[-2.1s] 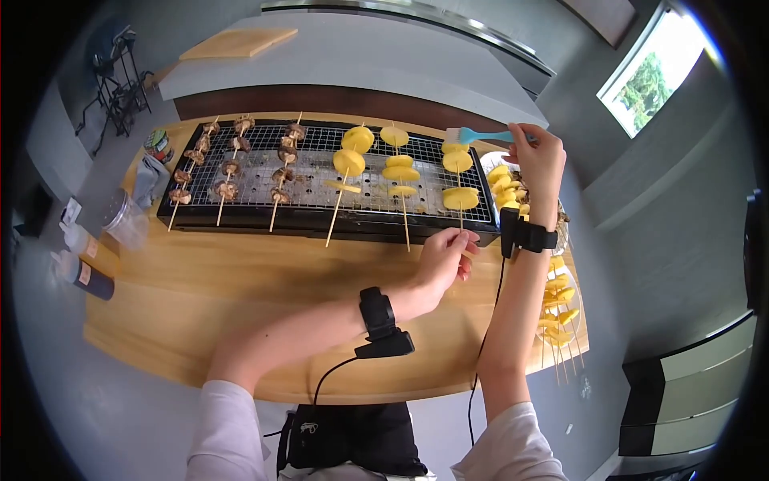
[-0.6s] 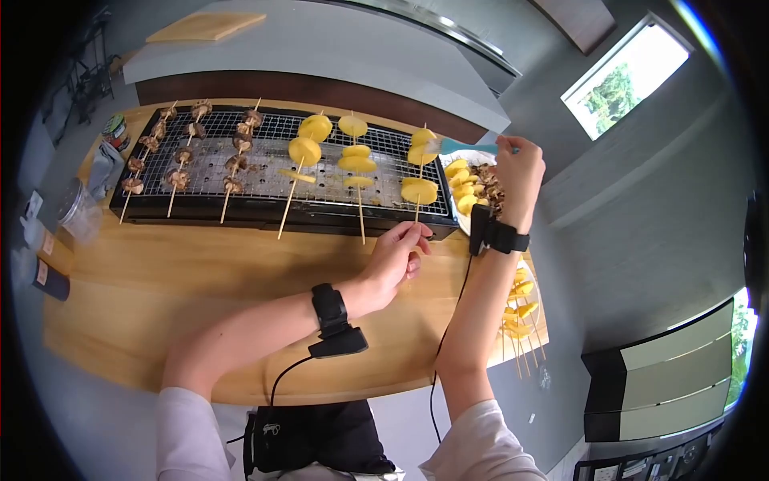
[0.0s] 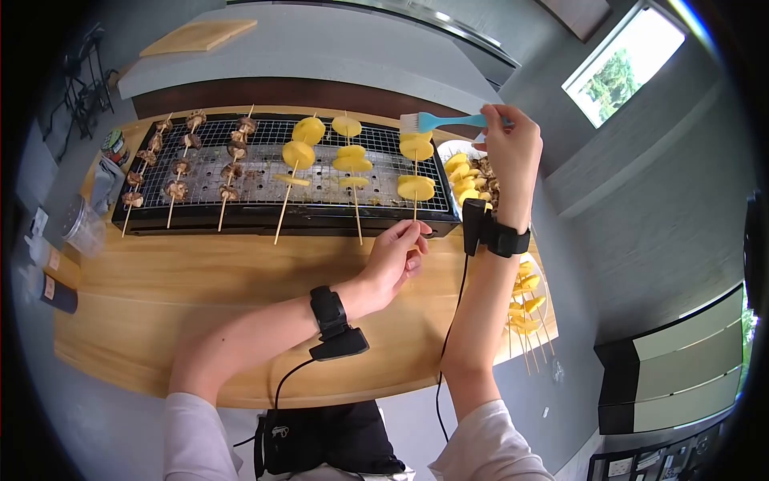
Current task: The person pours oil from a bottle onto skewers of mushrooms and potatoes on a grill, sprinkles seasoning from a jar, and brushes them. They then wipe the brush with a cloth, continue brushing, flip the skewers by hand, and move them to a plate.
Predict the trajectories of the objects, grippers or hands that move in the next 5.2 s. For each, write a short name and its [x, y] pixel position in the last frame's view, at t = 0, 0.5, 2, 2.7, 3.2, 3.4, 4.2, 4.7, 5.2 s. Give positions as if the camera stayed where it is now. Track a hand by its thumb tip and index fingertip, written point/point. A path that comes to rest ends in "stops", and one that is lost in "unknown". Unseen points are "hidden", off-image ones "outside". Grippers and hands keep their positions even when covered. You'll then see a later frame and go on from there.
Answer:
blue basting brush: [452, 120] [460, 138] [430, 154] [434, 161] [453, 166] [454, 162] [453, 159] [444, 160] [444, 156]
right hand: [489, 108]/[489, 113] [494, 126]/[496, 132] [457, 140]/[452, 132] [464, 152]/[461, 143] [485, 157]/[483, 150] [488, 152]/[486, 146] [483, 146]/[481, 140] [472, 149]/[466, 141] [474, 146]/[468, 137]

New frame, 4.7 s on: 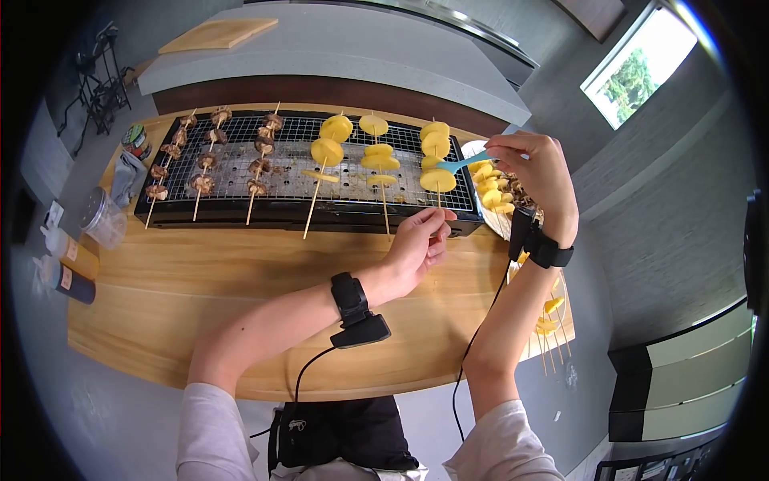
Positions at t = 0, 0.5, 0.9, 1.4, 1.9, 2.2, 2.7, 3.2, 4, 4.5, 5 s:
blue basting brush: [470, 160] [470, 156] [469, 135] [483, 158] [475, 134] [468, 128] [484, 132] [472, 130] [494, 148] [473, 130] [484, 137]
right hand: [497, 150]/[491, 142] [499, 147]/[493, 138] [503, 124]/[503, 121] [512, 140]/[510, 143] [510, 120]/[507, 123] [500, 114]/[497, 116] [514, 121]/[513, 125] [498, 116]/[499, 120] [521, 132]/[524, 140] [499, 122]/[503, 128] [510, 128]/[513, 137]

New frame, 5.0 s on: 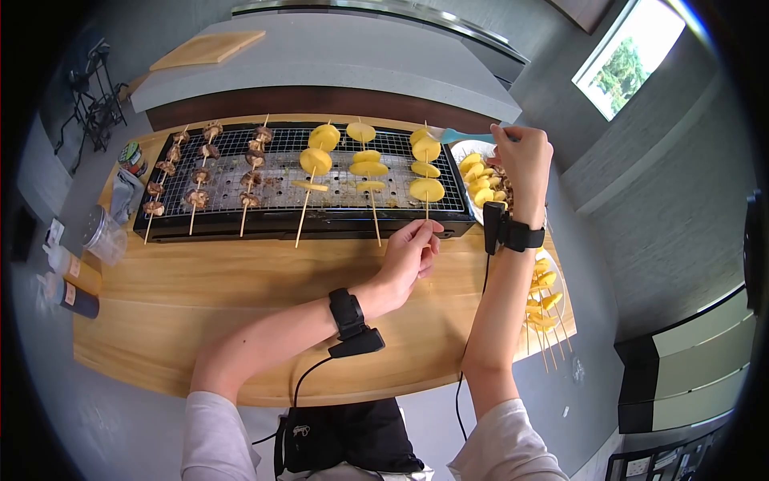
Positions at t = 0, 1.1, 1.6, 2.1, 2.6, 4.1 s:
blue basting brush: [471, 137] [466, 145] [474, 168] [472, 173] [469, 154] [475, 156]
right hand: [496, 126]/[500, 135] [506, 122]/[508, 129] [500, 141]/[503, 147] [489, 149]/[494, 153] [498, 129]/[497, 135] [503, 132]/[503, 138]

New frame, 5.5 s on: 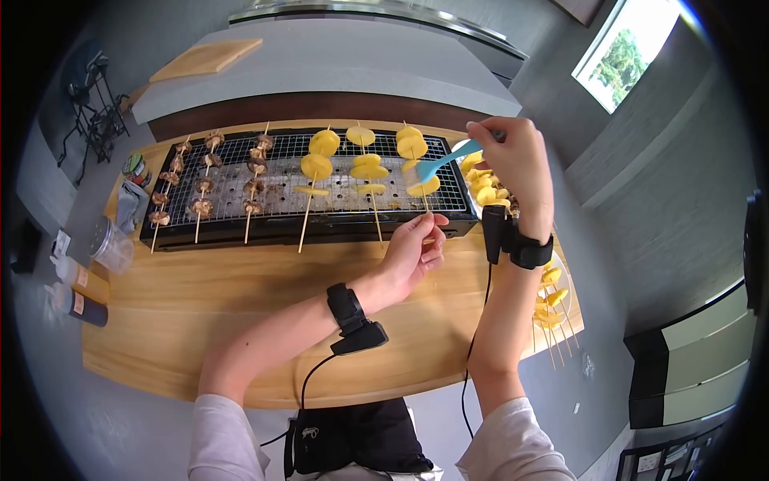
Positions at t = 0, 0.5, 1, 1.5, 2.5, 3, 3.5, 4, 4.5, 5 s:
blue basting brush: [448, 158] [490, 144] [473, 173] [475, 158] [454, 154] [453, 162] [466, 162] [478, 171] [471, 163] [459, 157]
right hand: [475, 126]/[478, 132] [521, 123]/[522, 129] [497, 144]/[500, 152] [504, 132]/[502, 140] [485, 124]/[485, 129] [478, 132]/[480, 139] [492, 131]/[494, 137] [499, 146]/[501, 148] [493, 134]/[496, 139] [487, 128]/[489, 133]

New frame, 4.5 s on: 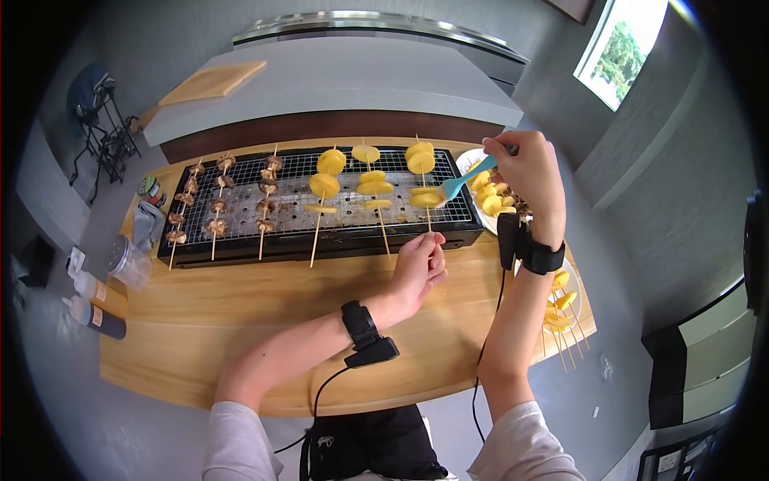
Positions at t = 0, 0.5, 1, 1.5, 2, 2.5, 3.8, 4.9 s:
blue basting brush: [470, 174] [459, 169] [474, 175] [455, 167] [478, 172] [448, 166] [450, 145] [430, 148]
potato slice skewer: [375, 192] [375, 192] [375, 192] [375, 192] [375, 192] [375, 192] [378, 192] [391, 192]
left hand: [434, 233]/[444, 241] [433, 234]/[443, 243] [433, 233]/[443, 244] [434, 234]/[443, 245] [433, 234]/[442, 245] [434, 234]/[443, 245] [386, 247]/[397, 263] [392, 251]/[403, 262]
right hand: [489, 144]/[493, 148] [483, 138]/[486, 143] [492, 146]/[494, 151] [478, 135]/[480, 142] [500, 143]/[501, 148] [474, 134]/[476, 141] [476, 121]/[476, 128] [453, 125]/[456, 129]

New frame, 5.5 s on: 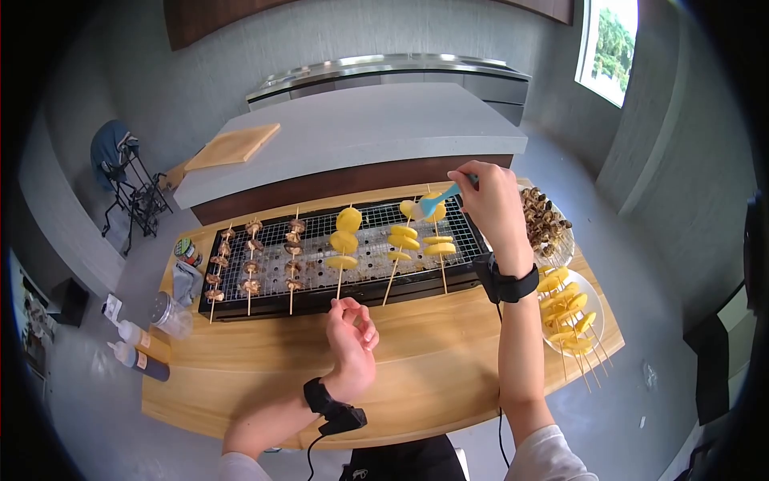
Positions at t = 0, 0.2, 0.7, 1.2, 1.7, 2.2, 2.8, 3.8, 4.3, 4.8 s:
blue basting brush: [443, 196] [440, 201] [431, 208] [431, 207] [432, 203] [429, 220] [421, 219] [451, 212] [469, 206] [422, 196]
potato slice skewer: [342, 253] [344, 246] [357, 244] [339, 250] stops
left hand: [330, 297]/[354, 309] [335, 293]/[355, 304] [347, 291]/[363, 303] [348, 291]/[363, 305] [404, 296]/[422, 309] [407, 295]/[422, 300] [406, 295]/[421, 300] [405, 297]/[416, 305] [397, 290]/[412, 301] [433, 328]/[445, 331]
right hand: [457, 174]/[461, 174] [451, 180]/[454, 177] [441, 188]/[444, 189] [440, 185]/[445, 185] [450, 182]/[448, 179] [446, 208]/[440, 199] [440, 208]/[433, 200] [465, 189]/[467, 189] [482, 182]/[489, 184] [459, 186]/[460, 185]

